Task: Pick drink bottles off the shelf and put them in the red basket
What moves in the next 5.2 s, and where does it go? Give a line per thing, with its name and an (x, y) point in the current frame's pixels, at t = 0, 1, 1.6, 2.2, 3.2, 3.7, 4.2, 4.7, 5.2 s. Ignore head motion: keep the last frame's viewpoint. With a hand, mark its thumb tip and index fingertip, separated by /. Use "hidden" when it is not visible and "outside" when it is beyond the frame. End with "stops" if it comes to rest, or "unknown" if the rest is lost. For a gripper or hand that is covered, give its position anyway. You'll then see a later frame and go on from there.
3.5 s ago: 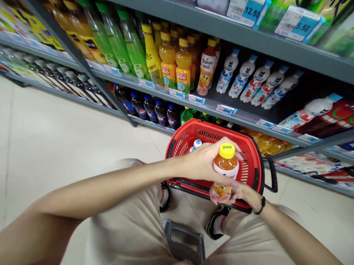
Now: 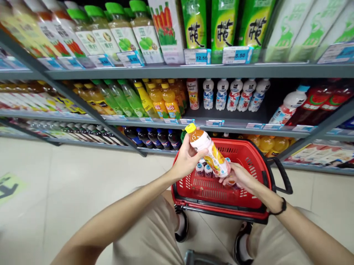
Tropicana juice bottle with yellow cap: (209, 152) (202, 155) (188, 159) (193, 167) (200, 171) (200, 169) (192, 165) (185, 163) (182, 162)
left hand: (209, 151)/(201, 129) (215, 156)/(210, 141) (206, 158)/(203, 141) (211, 180)/(212, 159) (215, 184)/(218, 165) (214, 182)/(216, 163) (211, 158)/(208, 150) (204, 148)/(204, 142) (204, 149)/(202, 139)
right hand: (227, 162)/(217, 170) (220, 176)/(223, 164) (214, 181)/(220, 165) (217, 178)/(221, 162) (219, 181)/(221, 172) (216, 185)/(220, 173) (215, 180)/(219, 167) (218, 176)/(218, 175) (228, 158)/(220, 168)

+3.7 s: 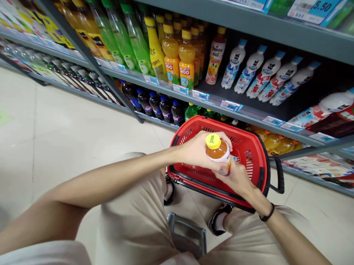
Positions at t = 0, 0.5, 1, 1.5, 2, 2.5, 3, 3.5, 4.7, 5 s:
Tropicana juice bottle with yellow cap: (219, 153) (217, 145) (219, 141) (226, 136) (223, 135) (228, 137) (224, 141) (224, 140) (217, 145) (217, 138)
left hand: (224, 170)/(230, 150) (226, 144)/(222, 133) (223, 130)/(219, 123) (224, 131)/(220, 120) (223, 126)/(218, 119) (229, 138)/(228, 121) (228, 155)/(227, 131) (231, 155)/(226, 129) (226, 132)/(216, 123) (212, 113)/(210, 117)
right hand: (215, 170)/(222, 160) (218, 166)/(224, 154) (227, 164)/(223, 162) (242, 148)/(228, 156) (233, 160)/(229, 157) (241, 149)/(226, 167) (225, 159)/(224, 148) (224, 159)/(227, 153) (229, 156)/(218, 170) (227, 159)/(227, 157)

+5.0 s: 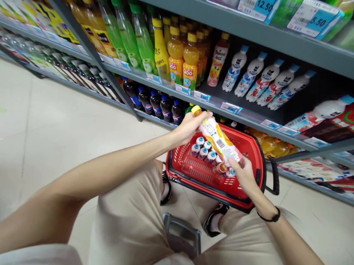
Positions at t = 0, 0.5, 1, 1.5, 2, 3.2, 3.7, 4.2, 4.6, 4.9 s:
Tropicana juice bottle with yellow cap: (217, 138) (218, 140) (223, 138) (225, 138) (216, 140) (214, 157) (215, 163) (215, 167) stops
left hand: (213, 113)/(211, 118) (208, 114)/(208, 117) (212, 114)/(214, 117) (214, 116)/(215, 119) (209, 106)/(210, 115) (222, 146)/(209, 151) unknown
right hand: (225, 158)/(225, 157) (228, 163)/(242, 151) (244, 149)/(230, 163) (242, 150)/(233, 166) (223, 165)/(237, 156) (225, 166)/(227, 164) (226, 167)/(227, 164) (226, 170)/(229, 169) (233, 171)/(231, 172) (232, 174)/(229, 175)

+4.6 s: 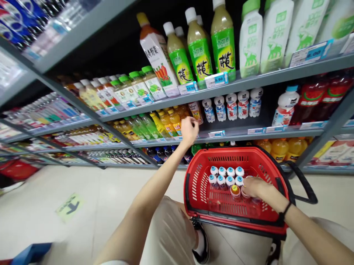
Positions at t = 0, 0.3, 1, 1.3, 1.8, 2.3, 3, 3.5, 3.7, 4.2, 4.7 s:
Qoo orange juice bottle: (176, 123) (176, 122) (212, 159) (212, 173) (216, 172) (213, 172) (212, 167) (216, 172) (216, 172) (211, 169) (219, 175)
left hand: (196, 121)/(195, 121) (181, 120)/(170, 114) (205, 154)/(200, 141) (204, 174)/(206, 154) (210, 179)/(209, 161) (205, 175)/(207, 154) (208, 169)/(206, 147) (205, 175)/(209, 151) (206, 177)/(209, 153) (207, 172)/(207, 151) (209, 179)/(211, 157)
right hand: (245, 188)/(246, 190) (246, 192)/(246, 194) (229, 161)/(223, 168) (214, 189)/(212, 184) (217, 189)/(223, 174) (218, 184)/(218, 182) (220, 169)/(215, 175) (221, 174)/(215, 191) (219, 173)/(216, 192) (219, 173)/(216, 185) (222, 176)/(221, 201)

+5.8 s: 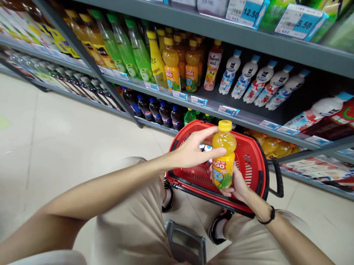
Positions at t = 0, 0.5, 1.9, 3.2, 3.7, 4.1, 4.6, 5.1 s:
Qoo orange juice bottle: (223, 155) (220, 152) (221, 140) (219, 145) (218, 149) (206, 165) stops
left hand: (225, 153)/(232, 131) (223, 146)/(230, 128) (208, 113)/(215, 116) (213, 124)/(215, 118) (220, 137)/(216, 128) (206, 165)/(204, 160) (208, 170)/(208, 164) (219, 154)/(218, 149)
right hand: (225, 159)/(212, 173) (229, 160)/(210, 174) (226, 165)/(236, 155) (236, 161)/(225, 169) (230, 161)/(228, 167) (234, 171)/(237, 171) (234, 171)/(237, 170) (235, 172)/(234, 174)

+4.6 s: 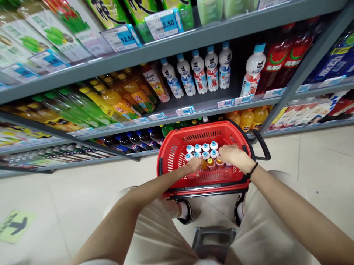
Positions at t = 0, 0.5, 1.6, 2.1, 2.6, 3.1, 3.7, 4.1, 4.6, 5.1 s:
Qoo orange juice bottle: (137, 94) (137, 94) (144, 88) (179, 145) (184, 148) (182, 150) (178, 153) (178, 148) (182, 149) (182, 150)
left hand: (203, 166)/(202, 162) (200, 150)/(198, 146) (152, 91)/(139, 79) (154, 129)/(161, 125) (161, 145)/(168, 129) (161, 149)/(165, 130) (153, 149)/(162, 128) (159, 144)/(162, 126) (163, 153)/(160, 130) (168, 157)/(162, 131)
right hand: (216, 158)/(220, 156) (217, 159)/(220, 160) (214, 162)/(217, 162) (197, 138)/(188, 146) (186, 171)/(191, 150) (184, 179)/(190, 157) (187, 168)/(182, 161) (183, 162)/(184, 156) (190, 152)/(183, 164) (192, 150)/(183, 164)

